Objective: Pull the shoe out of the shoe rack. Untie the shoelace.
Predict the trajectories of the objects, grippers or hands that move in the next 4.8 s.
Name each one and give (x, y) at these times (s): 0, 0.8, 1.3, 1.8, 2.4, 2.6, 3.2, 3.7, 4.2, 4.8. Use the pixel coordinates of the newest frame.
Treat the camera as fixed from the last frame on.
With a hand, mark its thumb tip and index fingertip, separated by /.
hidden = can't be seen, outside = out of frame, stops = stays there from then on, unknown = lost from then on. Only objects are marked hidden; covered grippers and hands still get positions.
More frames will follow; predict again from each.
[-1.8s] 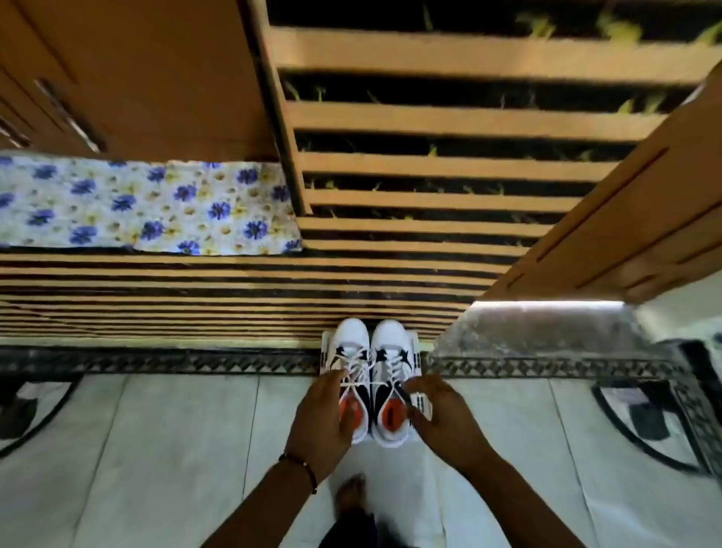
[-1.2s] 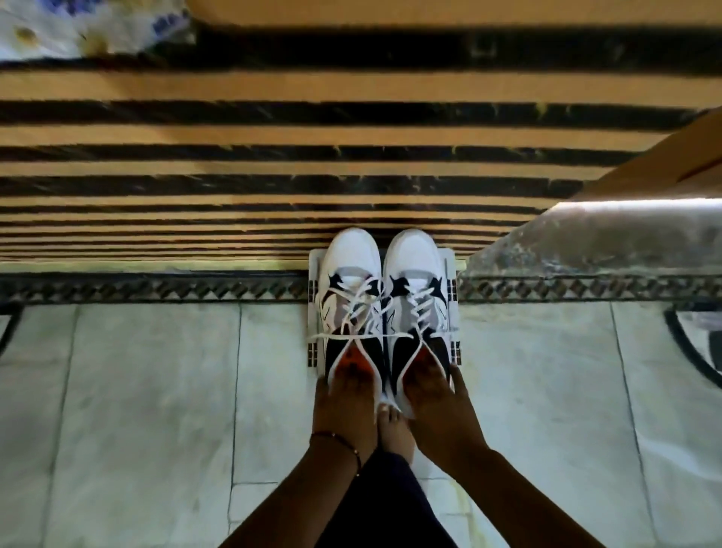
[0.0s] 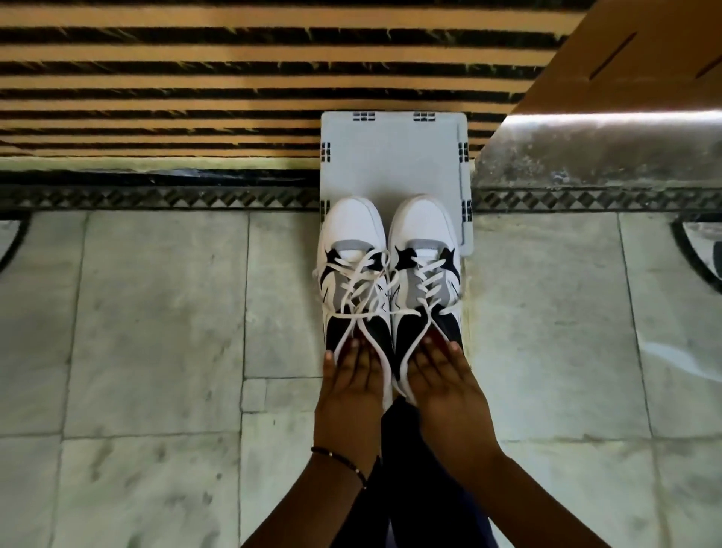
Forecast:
white and black sneaker (left foot): (354, 294) (364, 335) (364, 334) (363, 352) (362, 361) stops
white and black sneaker (right foot): (425, 292) (405, 335) (404, 336) (401, 356) stops
white shoelace (left sneaker): (361, 282) (361, 282) (361, 282) (361, 282) (361, 282) (367, 362) (362, 363) (367, 344) (355, 339) (358, 344)
left hand: (385, 427)/(371, 368) (380, 397)/(374, 385) (375, 388)/(372, 363) (362, 402)/(364, 381) (366, 382)/(364, 349) (363, 349)/(350, 337) (357, 342)/(356, 352) (370, 336)/(376, 348) (354, 322)/(364, 317) (347, 326)/(352, 325)
right hand: (414, 407)/(410, 362) (406, 409)/(399, 382) (396, 397)/(400, 389) (408, 398)/(403, 392) (402, 380)/(394, 379) (381, 354)/(375, 344) (372, 346)/(375, 352) (365, 320)/(368, 324) (365, 338)/(363, 330) (358, 340)/(352, 331)

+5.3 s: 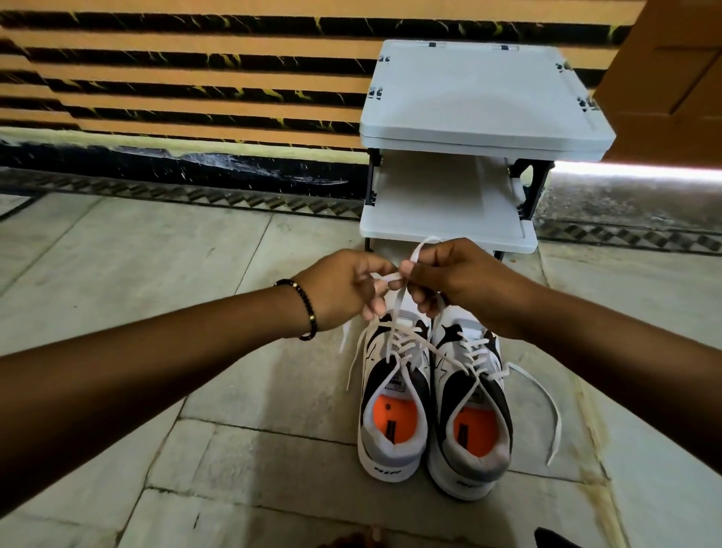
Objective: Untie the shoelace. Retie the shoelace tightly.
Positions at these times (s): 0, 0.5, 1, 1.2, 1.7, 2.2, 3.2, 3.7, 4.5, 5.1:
white shoelace (left sneaker): (399, 294) (400, 308) (403, 302) (403, 304) (405, 279) (400, 337) (401, 349) (397, 355) stops
left hand: (389, 278)/(409, 282) (400, 308)/(385, 314) (398, 278)/(425, 293) (407, 277)/(417, 293) (363, 266)/(371, 272) (351, 284)/(359, 289) (347, 348)/(351, 319) (379, 363)/(380, 347) (349, 347)/(361, 354) (376, 342)/(387, 363)
right hand: (398, 265)/(397, 292) (393, 295)/(396, 301) (411, 289)/(404, 292) (407, 293)/(399, 293) (453, 242)/(432, 266) (446, 286)/(441, 316) (471, 343)/(430, 310) (417, 365)/(417, 362) (456, 393)/(445, 388) (414, 372)/(412, 382)

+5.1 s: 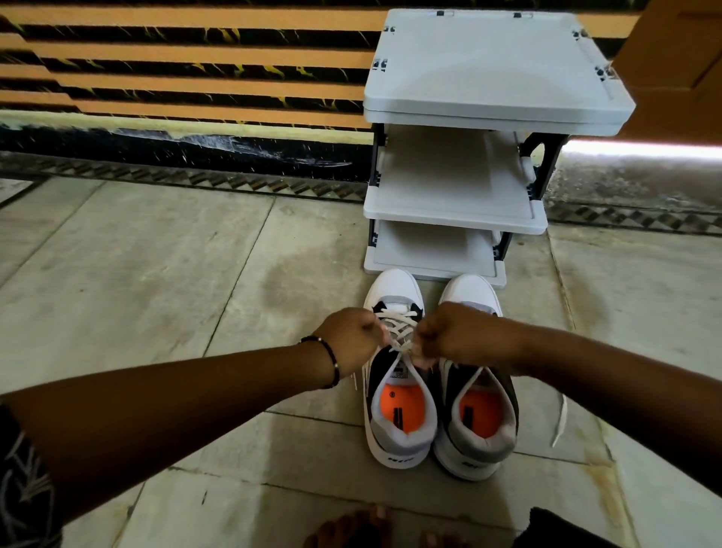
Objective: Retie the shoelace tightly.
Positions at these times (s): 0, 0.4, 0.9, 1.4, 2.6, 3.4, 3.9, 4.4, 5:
left hand: (380, 324)/(391, 345) (381, 301)/(397, 309) (382, 313)/(403, 316) (389, 320)/(411, 316) (410, 337)/(408, 314) (395, 331)/(389, 333) (393, 331)/(390, 333) (395, 330)/(400, 326) (400, 347)/(402, 322)
right hand: (419, 354)/(417, 364) (416, 300)/(403, 310) (414, 297)/(411, 316) (418, 375)/(422, 356) (411, 332)/(410, 320) (401, 335)/(403, 342) (410, 339)/(393, 317) (409, 330)/(400, 333) (403, 343)/(395, 338)

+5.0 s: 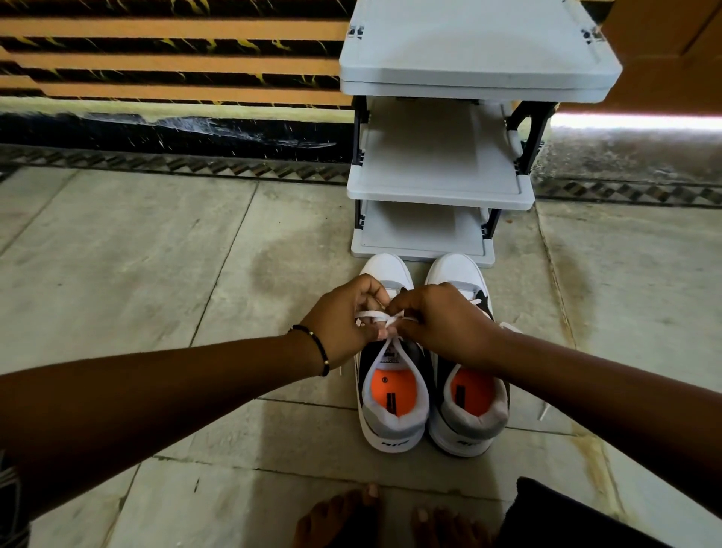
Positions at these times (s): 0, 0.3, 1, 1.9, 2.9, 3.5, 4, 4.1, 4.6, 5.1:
white shoelace (left sneaker): (385, 320) (383, 324) (387, 325) (396, 338) (483, 367) stops
white shoelace (right sneaker): hidden hidden hidden hidden (478, 323) (480, 307) (484, 307) (480, 304) (478, 317) (475, 311)
left hand: (387, 329)/(388, 303) (382, 328)/(385, 312) (383, 319)/(392, 321) (335, 313)/(331, 323) (440, 355)/(451, 295) (464, 316)/(513, 252) (465, 312)/(487, 299) (457, 309)/(462, 315) (479, 348)/(485, 347) (475, 317)/(460, 338)
right hand: (389, 325)/(381, 320) (383, 327)/(396, 332) (391, 322)/(390, 321) (449, 331)/(426, 315) (497, 327)/(492, 333) (467, 338)/(465, 328) (474, 316)/(466, 324) (475, 309)/(469, 320) (472, 293)/(465, 311) (475, 305)/(466, 318)

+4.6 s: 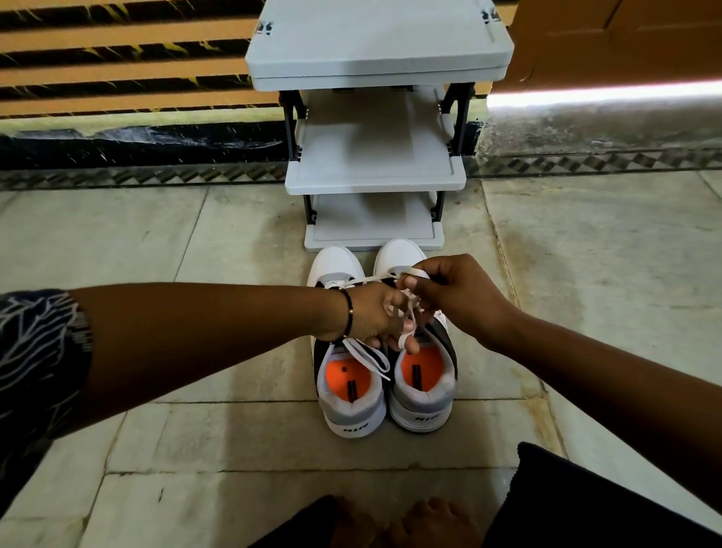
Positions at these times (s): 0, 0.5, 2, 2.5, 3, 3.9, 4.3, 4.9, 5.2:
white shoelace (right sneaker): (411, 296) (407, 291) (408, 314) (406, 311) (411, 316) (417, 310) (413, 302) (414, 293) (418, 306)
left hand: (417, 326)/(425, 325) (412, 297)/(399, 318) (307, 283)/(319, 295) (350, 231)/(354, 212) (375, 300)/(389, 292) (404, 294)/(407, 315) (406, 281)/(421, 288) (410, 307)/(410, 291) (422, 319)/(421, 300)
right hand: (404, 274)/(401, 292) (409, 285)/(402, 299) (485, 323)/(478, 327) (429, 329)/(425, 320) (433, 323)/(433, 328) (426, 305)/(436, 329) (423, 281)/(413, 281) (423, 301)/(414, 284) (423, 310)/(418, 302)

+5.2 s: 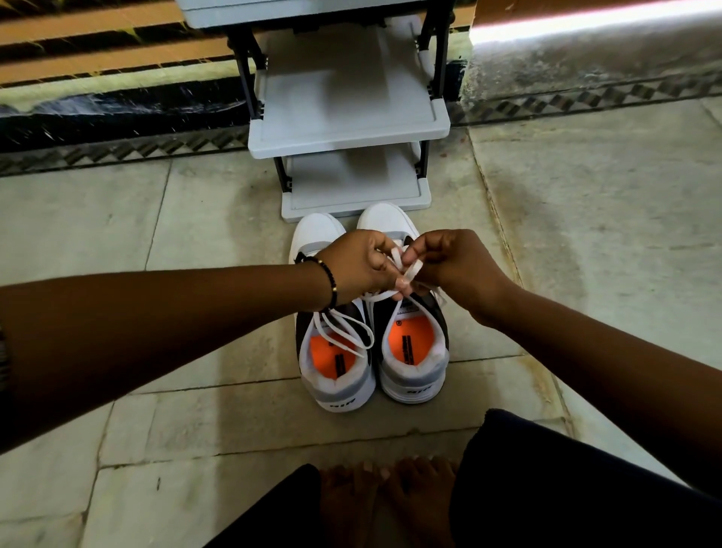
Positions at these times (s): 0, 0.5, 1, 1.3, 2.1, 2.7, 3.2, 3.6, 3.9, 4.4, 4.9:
white shoelace (right sneaker): (405, 270) (404, 266) (408, 273) (404, 262) (406, 264) (406, 266) (412, 266) (404, 282) (402, 284) stops
left hand: (410, 283)/(407, 263) (403, 262)/(402, 261) (403, 262)/(405, 258) (399, 262)/(403, 251) (413, 268)/(402, 245) (402, 263)/(415, 260) (402, 253)/(412, 251) (369, 276)/(375, 272) (330, 288)/(345, 285) (332, 296)/(347, 297) (333, 286)/(347, 288)
right hand: (411, 274)/(406, 266) (410, 262)/(414, 264) (414, 267)/(401, 268) (411, 267)/(404, 270) (412, 255)/(417, 264) (415, 272)/(416, 283) (425, 271)/(426, 274) (431, 281)/(433, 292) (459, 285)/(455, 293) (465, 290)/(461, 298) (463, 292)/(460, 302)

